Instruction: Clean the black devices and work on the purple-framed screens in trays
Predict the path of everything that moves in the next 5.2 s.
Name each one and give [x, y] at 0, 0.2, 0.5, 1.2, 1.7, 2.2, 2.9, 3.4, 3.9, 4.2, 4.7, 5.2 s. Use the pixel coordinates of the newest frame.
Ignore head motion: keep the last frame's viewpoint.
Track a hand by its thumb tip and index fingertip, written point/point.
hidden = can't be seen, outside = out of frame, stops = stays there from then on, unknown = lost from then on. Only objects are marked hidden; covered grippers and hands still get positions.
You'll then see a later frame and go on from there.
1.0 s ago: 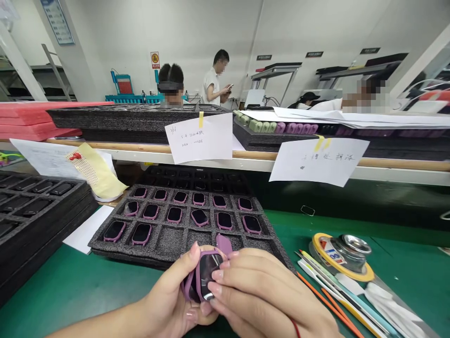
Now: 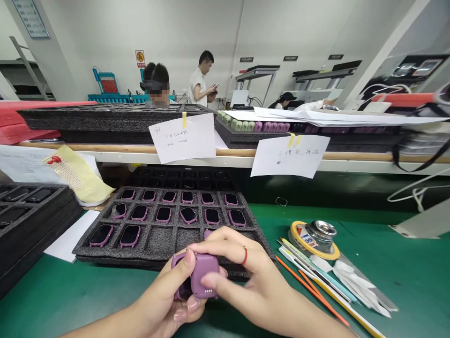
purple smartwatch body: [205, 275] [202, 273] [224, 261] [243, 249] [252, 243] [246, 245] hidden hidden [240, 240] stops
purple smartwatch body: [182, 272] [179, 271] [190, 270] [172, 260] [174, 259] [187, 249] [195, 269] [196, 268] [196, 269] [200, 274] [197, 269] [188, 241]
purple smartwatch body: hidden hidden hidden hidden hidden [171, 265] [175, 280] [174, 279] [175, 279] [181, 283] [177, 277] [162, 239]
left hand: [194, 245]/[212, 273] [194, 243]/[208, 277] [205, 247]/[205, 258] [182, 235]/[189, 243] [184, 234]/[190, 243] [179, 225]/[199, 235] [190, 235]/[209, 256] [190, 234]/[216, 255] [188, 236]/[208, 263] [194, 243]/[206, 267] [190, 232]/[204, 254] [163, 209]/[179, 231]
right hand: [201, 279]/[188, 249] [210, 258]/[189, 240] [225, 274]/[212, 237] [210, 254]/[211, 235] [259, 247]/[246, 236] [237, 234]/[231, 226] [208, 250]/[212, 259] [231, 239]/[231, 233] [217, 287]/[194, 286] [188, 303]/[189, 245] [195, 284]/[192, 244] [199, 233]/[191, 218]

